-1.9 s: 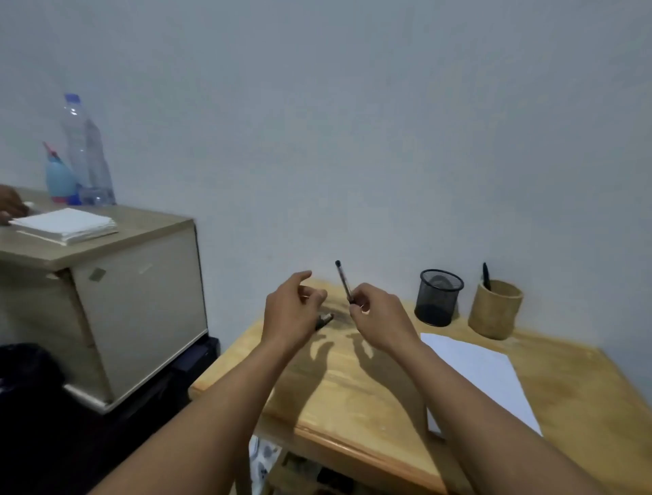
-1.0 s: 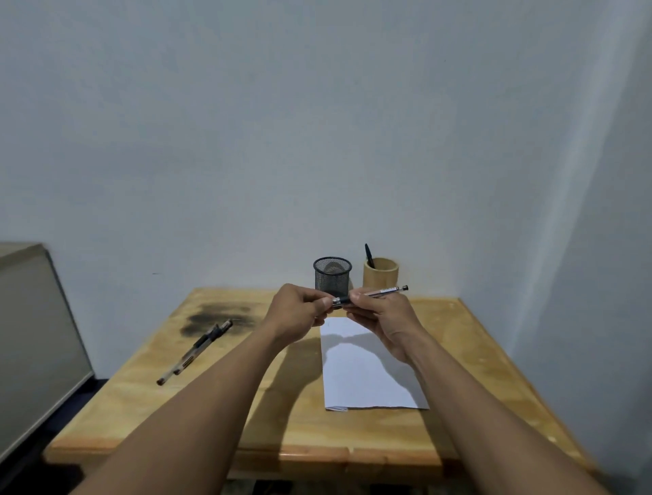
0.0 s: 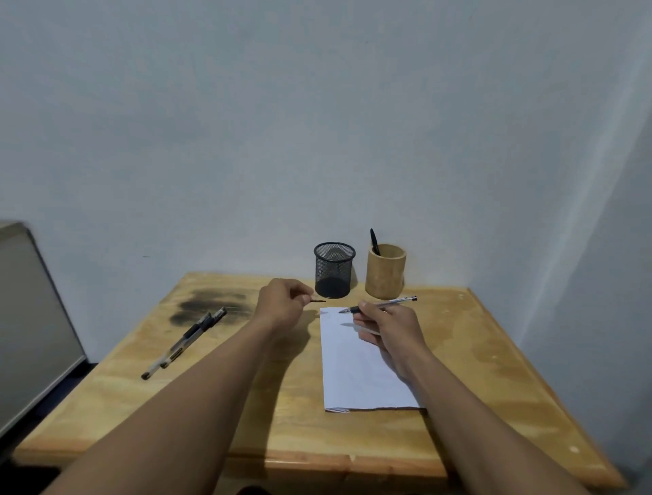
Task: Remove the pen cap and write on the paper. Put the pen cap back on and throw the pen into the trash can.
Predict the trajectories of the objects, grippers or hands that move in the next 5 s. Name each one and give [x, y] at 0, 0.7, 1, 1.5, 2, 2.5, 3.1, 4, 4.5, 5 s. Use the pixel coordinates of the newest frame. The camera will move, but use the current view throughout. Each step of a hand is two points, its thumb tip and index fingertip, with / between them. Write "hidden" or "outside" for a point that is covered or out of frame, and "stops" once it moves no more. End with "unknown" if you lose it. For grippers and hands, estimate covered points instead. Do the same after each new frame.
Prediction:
clear pen with black grip: [380, 305] [377, 307] [371, 299] [358, 312] [358, 314] [363, 313] [373, 303] [384, 284] [385, 272] [384, 275]
clear pen cap with black clip: [314, 301] [324, 307] [324, 307] [324, 307] [324, 307] [324, 307] [324, 307] [324, 285] [339, 279] [341, 281]
left hand: [305, 295]/[312, 295] [320, 314]/[320, 310] [329, 344]/[320, 321] [328, 343]/[319, 317] [328, 344]/[319, 318] [328, 343]/[319, 317] [328, 344]/[321, 319] [319, 287]/[321, 288] [331, 279]/[332, 279] [336, 280]/[341, 279]
right hand: [360, 304]/[356, 310] [360, 304]/[357, 310] [358, 298]/[352, 309] [338, 312]/[340, 320] [337, 316]/[339, 322] [344, 316]/[346, 321] [354, 306]/[354, 312] [365, 280]/[362, 282] [364, 268]/[362, 271] [360, 275]/[362, 274]

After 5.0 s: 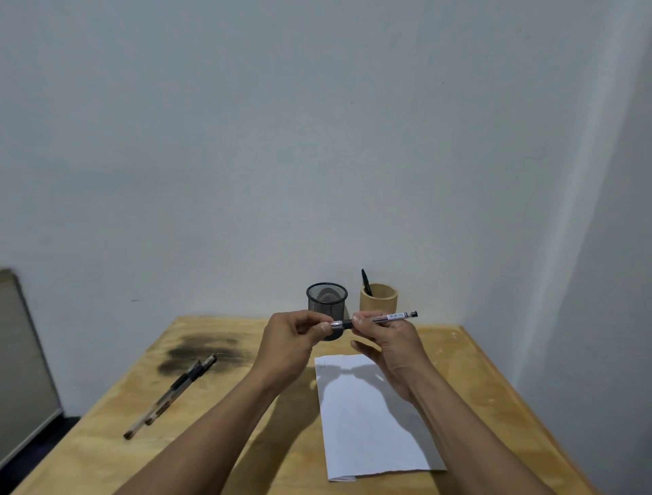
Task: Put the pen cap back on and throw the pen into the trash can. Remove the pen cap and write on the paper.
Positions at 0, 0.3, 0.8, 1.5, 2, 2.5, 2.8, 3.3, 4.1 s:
clear pen with black grip: [376, 319] [376, 322] [375, 322] [597, 418] outside outside hidden hidden hidden
clear pen cap with black clip: [334, 326] [335, 325] [341, 324] [553, 398] outside outside hidden hidden hidden
left hand: [328, 325]/[333, 324] [329, 324]/[335, 325] [331, 322]/[338, 325] [538, 415]/[520, 415] [591, 480]/[546, 421] [582, 479]/[542, 424] [589, 480]/[544, 426] [559, 439]/[520, 402] [229, 379]/[213, 371]
right hand: [353, 320]/[354, 318] [352, 320]/[353, 320] [370, 323]/[365, 313] [614, 418]/[599, 415] outside outside outside [644, 464]/[648, 437] [290, 366]/[296, 342]

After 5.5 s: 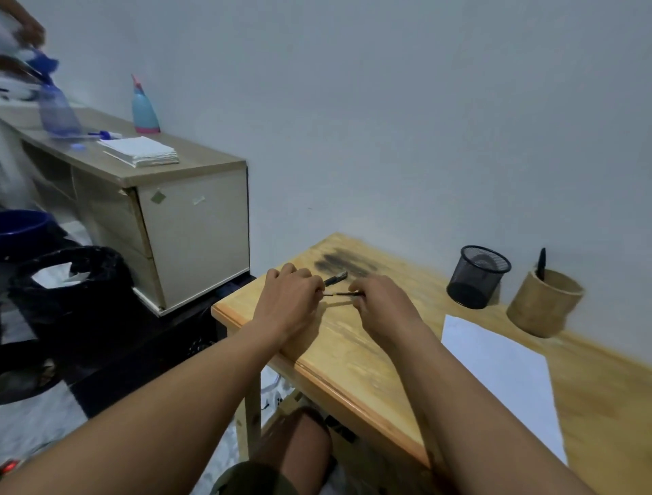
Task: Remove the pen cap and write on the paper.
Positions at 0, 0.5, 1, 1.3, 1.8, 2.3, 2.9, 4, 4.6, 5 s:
clear pen with black grip: [341, 294] [432, 277] [526, 311] [537, 303] [528, 307] [524, 304] [520, 306] [520, 305] [516, 310] [516, 304]
clear pen cap with black clip: hidden [399, 291] [470, 297] [479, 291] [474, 295] [471, 294] stops
left hand: [322, 287]/[323, 285] [399, 288]/[400, 281] [458, 294]/[462, 296] [466, 287]/[470, 292] [462, 290]/[466, 298] stops
right hand: [355, 293]/[350, 292] [417, 281]/[420, 279] [494, 295]/[495, 300] [507, 286]/[508, 294] [495, 291]/[494, 299] [493, 291]/[491, 296] [489, 293]/[488, 297] [489, 294]/[492, 295] [488, 300]/[488, 302] [488, 295]/[489, 296]

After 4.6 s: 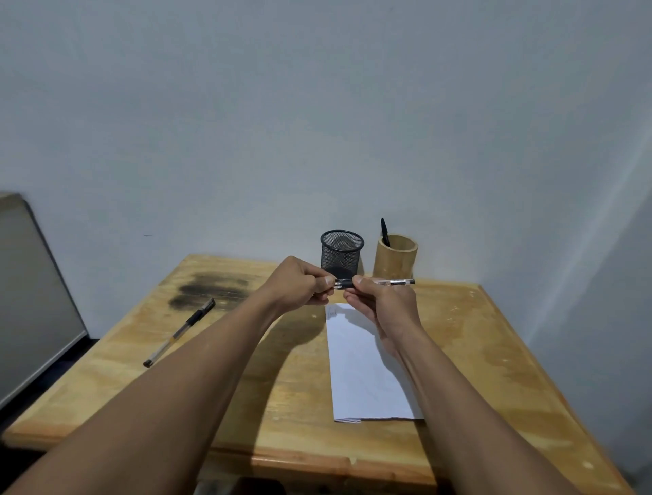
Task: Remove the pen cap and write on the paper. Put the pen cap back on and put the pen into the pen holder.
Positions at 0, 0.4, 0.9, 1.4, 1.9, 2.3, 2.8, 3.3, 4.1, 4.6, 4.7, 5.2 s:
clear pen with black grip: [377, 283] [375, 278] [382, 296] [385, 300] [377, 300] [372, 305] [368, 309] [368, 310] [375, 307] [392, 287] [396, 284] [387, 285]
clear pen cap with black clip: [337, 284] [334, 282] [322, 292] [340, 300] [334, 299] [334, 299] [334, 299] [334, 299] [334, 299] [334, 299] [334, 299] [331, 294]
left hand: [329, 279]/[336, 288] [328, 280]/[336, 287] [310, 290]/[318, 290] [332, 291]/[328, 289] [338, 339]/[329, 314] [336, 343]/[329, 312] [336, 343]/[328, 310] [335, 343]/[329, 310] [335, 343]/[329, 311] [335, 338]/[331, 311] [327, 318]/[323, 304] [320, 292]/[323, 290]
right hand: [354, 282]/[354, 284] [352, 278]/[353, 279] [364, 290]/[360, 298] [366, 295]/[362, 302] [361, 298]/[357, 306] [350, 308]/[352, 315] [347, 311]/[350, 321] [344, 314]/[350, 323] [355, 309]/[358, 318] [368, 284]/[370, 293] [374, 277]/[374, 286] [371, 282]/[368, 285]

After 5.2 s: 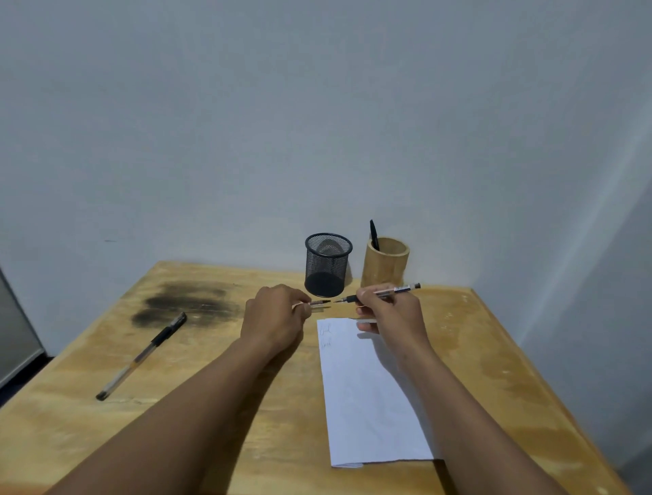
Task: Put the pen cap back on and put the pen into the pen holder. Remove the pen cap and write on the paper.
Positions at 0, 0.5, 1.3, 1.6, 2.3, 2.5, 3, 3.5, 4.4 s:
clear pen with black grip: [379, 294] [383, 288] [382, 289] [383, 286] [368, 271] [359, 247] [333, 226] [328, 242] [320, 252]
clear pen with black grip: [143, 355] [143, 355] [143, 355] [143, 355] [143, 355] [143, 355] [143, 355] [143, 355] [154, 347]
clear pen cap with black clip: [318, 303] [332, 292] [336, 288] [338, 285] [332, 261] [333, 228] [338, 200] [328, 219] [317, 225]
left hand: [306, 302]/[309, 299] [320, 294]/[326, 287] [329, 287]/[335, 281] [331, 286]/[339, 283] [325, 260]/[329, 255] [312, 248]/[313, 226] [334, 275]/[318, 245] [334, 277]/[310, 246] [120, 360]/[123, 352]
right hand: [362, 290]/[358, 294] [362, 288]/[360, 287] [359, 288]/[360, 287] [360, 284]/[360, 284] [351, 271]/[349, 260] [353, 247]/[348, 244] [334, 219]/[335, 216] [332, 221]/[334, 213] [166, 340]/[154, 347]

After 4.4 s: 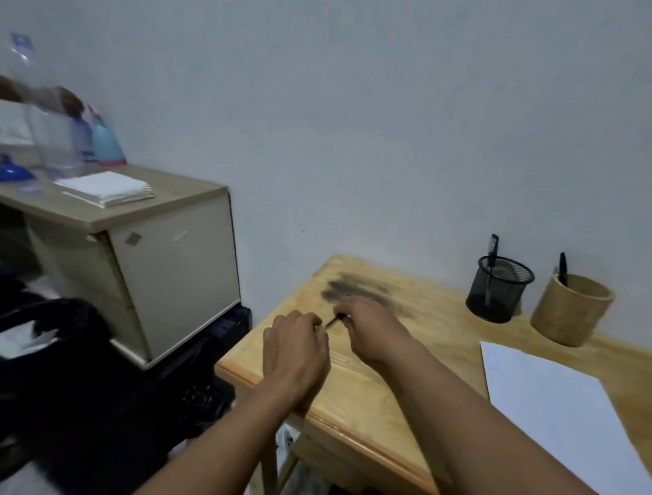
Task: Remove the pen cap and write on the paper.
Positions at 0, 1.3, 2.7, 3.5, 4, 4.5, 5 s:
clear pen with black grip: [334, 320] [545, 315] [551, 363] [559, 362] [543, 361] [541, 362] [538, 366]
clear pen cap with black clip: hidden [483, 305] [488, 339] stops
left hand: [324, 322]/[322, 317] [481, 311]/[491, 305] [475, 377]/[465, 350] [491, 391]/[479, 348] [489, 389]/[483, 348] [490, 389]/[482, 349] [496, 402]/[482, 349]
right hand: [348, 318]/[338, 320] [525, 309]/[523, 312] [513, 359]/[508, 362] [527, 352]/[521, 364] [507, 359]/[511, 370] [504, 359]/[511, 369] [501, 372]/[510, 380]

